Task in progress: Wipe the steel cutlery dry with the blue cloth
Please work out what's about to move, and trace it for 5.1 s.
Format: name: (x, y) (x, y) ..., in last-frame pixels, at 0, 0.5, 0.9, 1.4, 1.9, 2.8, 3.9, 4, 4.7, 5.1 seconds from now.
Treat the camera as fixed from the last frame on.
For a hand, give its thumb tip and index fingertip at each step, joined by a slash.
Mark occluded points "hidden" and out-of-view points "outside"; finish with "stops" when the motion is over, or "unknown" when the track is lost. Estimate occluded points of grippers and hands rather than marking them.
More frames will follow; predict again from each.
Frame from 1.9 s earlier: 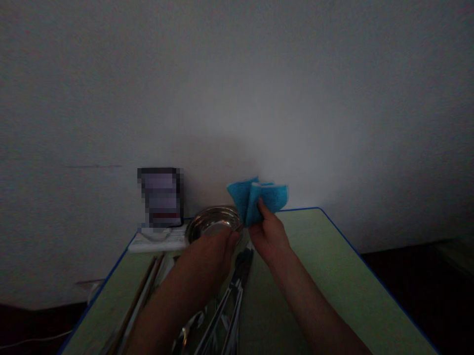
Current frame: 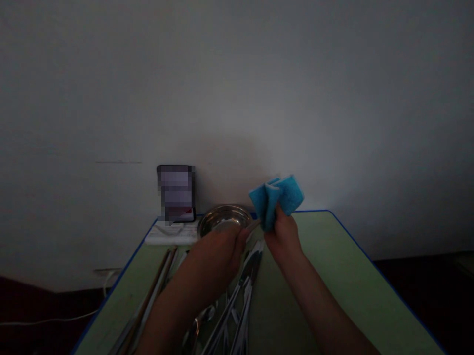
blue cloth: (275, 198) (274, 216) (301, 207) (321, 241) (313, 278) (306, 219) (304, 198) (299, 201) (283, 206) (254, 225)
round steel soup spoon: (254, 226) (240, 220) (267, 230) (284, 253) (268, 267) (268, 237) (271, 248) (269, 252) (261, 251) (255, 215)
left hand: (247, 232)/(245, 247) (218, 211)/(213, 214) (223, 256)/(238, 237) (226, 265)/(228, 248) (229, 253)/(227, 240) (221, 254)/(227, 240) (256, 311)/(239, 324) (258, 307)/(239, 326) (252, 290)/(232, 316) (231, 248)/(214, 264)
right hand: (273, 196)/(270, 198) (270, 219)/(269, 224) (294, 210)/(291, 207) (317, 248)/(311, 249) (317, 289)/(300, 271) (298, 228)/(294, 223) (299, 196)/(295, 191) (293, 197)/(291, 194) (283, 203)/(279, 201) (253, 226)/(249, 231)

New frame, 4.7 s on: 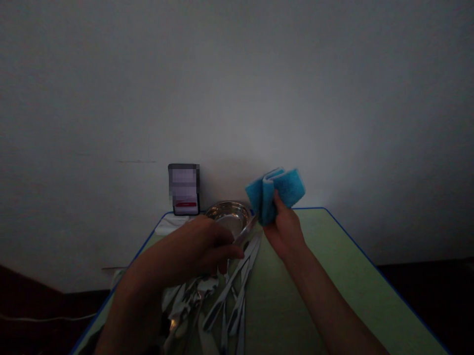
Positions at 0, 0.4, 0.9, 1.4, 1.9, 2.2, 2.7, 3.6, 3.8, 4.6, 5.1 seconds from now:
blue cloth: (273, 192) (249, 208) (251, 230) (271, 232) (262, 241) (275, 233) (267, 230) (259, 217) (266, 212) (258, 192) (266, 195)
round steel soup spoon: (253, 225) (249, 200) (241, 211) (241, 221) (239, 230) (242, 219) (243, 213) (220, 190) (210, 187) (242, 213) (247, 218)
left hand: (244, 248)/(229, 270) (228, 219)/(215, 236) (223, 204)/(221, 204) (215, 220)/(210, 227) (232, 224)/(226, 242) (210, 206)/(208, 219) (225, 204)/(224, 225) (240, 194)/(243, 199) (228, 187)/(234, 193) (248, 217)/(245, 232) (250, 221)/(243, 240)
right hand: (273, 190)/(269, 188) (247, 207)/(245, 214) (253, 230)/(250, 234) (272, 232)/(270, 234) (263, 241)/(257, 239) (272, 232)/(281, 238) (263, 230)/(274, 237) (256, 215)/(260, 224) (263, 210)/(264, 217) (273, 188)/(264, 186) (266, 195)/(266, 203)

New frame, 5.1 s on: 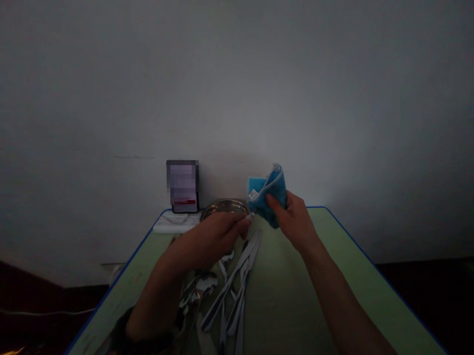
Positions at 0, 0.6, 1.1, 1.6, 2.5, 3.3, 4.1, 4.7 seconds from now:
blue cloth: (267, 194) (263, 196) (285, 192) (267, 184) (265, 191) (245, 199) (255, 214) (263, 229)
round steel soup spoon: (248, 218) (248, 218) (243, 209) (240, 209) (218, 191) (200, 179) (201, 188) (208, 190)
left hand: (251, 222)/(243, 241) (248, 221)/(244, 238) (239, 216)/(235, 235) (238, 213)/(234, 234) (242, 196)/(228, 212) (229, 193)/(216, 194) (235, 201)/(213, 199) (241, 214)/(219, 203)
right hand: (268, 194)/(267, 202) (260, 195)/(258, 197) (293, 181)/(280, 180) (291, 182)/(276, 184) (270, 197)/(266, 187) (267, 197)/(265, 189) (271, 210)/(274, 174) (274, 208)/(275, 213)

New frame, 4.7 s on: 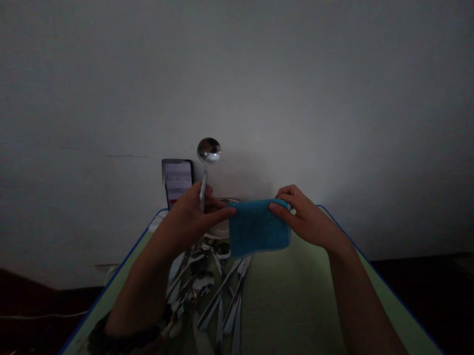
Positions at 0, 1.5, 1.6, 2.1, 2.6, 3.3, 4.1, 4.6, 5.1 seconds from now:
blue cloth: (259, 227) (253, 235) (252, 238) (252, 232) (252, 237) (254, 186) (271, 192) (268, 194) (274, 187)
round steel soup spoon: (204, 187) (213, 188) (215, 189) (214, 191) (224, 193) (237, 208) (249, 213) (247, 213) (241, 207)
left hand: (237, 212)/(215, 201) (239, 210)/(221, 207) (239, 207)/(221, 207) (237, 206)/(222, 211) (245, 229)/(233, 214) (241, 211)/(234, 229) (251, 217)/(244, 235) (254, 216)/(248, 236) (235, 212)/(231, 232)
right hand: (271, 206)/(272, 211) (265, 217)/(258, 217) (264, 220)/(256, 216) (263, 233)/(258, 216) (268, 240)/(256, 219) (257, 205)/(248, 182) (267, 187)/(264, 196) (262, 191)/(259, 187) (273, 182)/(268, 178)

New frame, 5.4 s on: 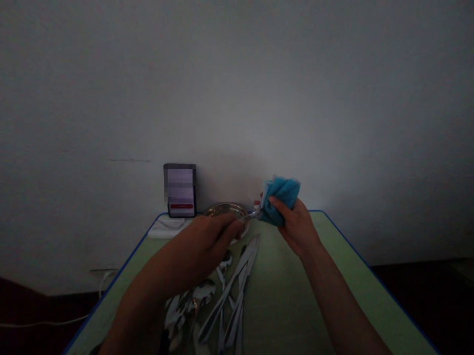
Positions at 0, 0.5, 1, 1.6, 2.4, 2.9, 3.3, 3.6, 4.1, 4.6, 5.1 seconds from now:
round steel soup spoon: (247, 218) (247, 217) (246, 217) (246, 218) (245, 218) (245, 218) (245, 216) (258, 220) (252, 217) stops
left hand: (243, 224)/(239, 241) (243, 225)/(237, 243) (241, 224)/(230, 244) (241, 224)/(228, 244) (240, 225)/(227, 244) (239, 223)/(229, 242) (239, 223)/(228, 242) (259, 221)/(252, 241) (254, 223)/(249, 240) (248, 226)/(238, 245) (250, 226)/(245, 236)
right hand: (271, 197)/(269, 191) (276, 202)/(271, 195) (272, 207)/(269, 203) (269, 207)/(266, 205) (271, 205)/(266, 203) (270, 203)/(270, 206) (271, 201)/(269, 206) (285, 191)/(277, 189) (275, 194)/(270, 189) (272, 208)/(267, 203) (271, 208)/(269, 203)

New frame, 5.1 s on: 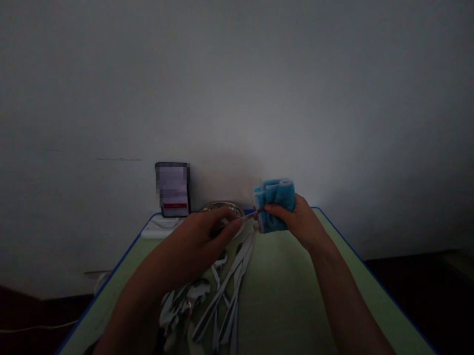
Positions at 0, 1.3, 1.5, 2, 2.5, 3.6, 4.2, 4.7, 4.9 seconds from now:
blue cloth: (275, 204) (273, 198) (268, 200) (268, 210) (266, 210) (265, 210) (265, 211) (269, 200) (265, 201)
round steel soup spoon: (244, 218) (241, 216) (239, 217) (238, 223) (236, 222) stops
left hand: (243, 224)/(239, 235) (241, 221)/(234, 239) (239, 220)/(235, 238) (235, 231)/(223, 250) (233, 229)/(221, 249) (232, 230)/(221, 249) (232, 230)/(223, 250) (238, 223)/(228, 243) (238, 224)/(231, 243)
right hand: (265, 206)/(263, 200) (267, 192)/(259, 193) (264, 195)/(256, 193) (259, 214)/(257, 210) (258, 212)/(256, 209) (257, 212)/(256, 210) (257, 212)/(255, 210) (266, 192)/(256, 198) (261, 196)/(253, 191)

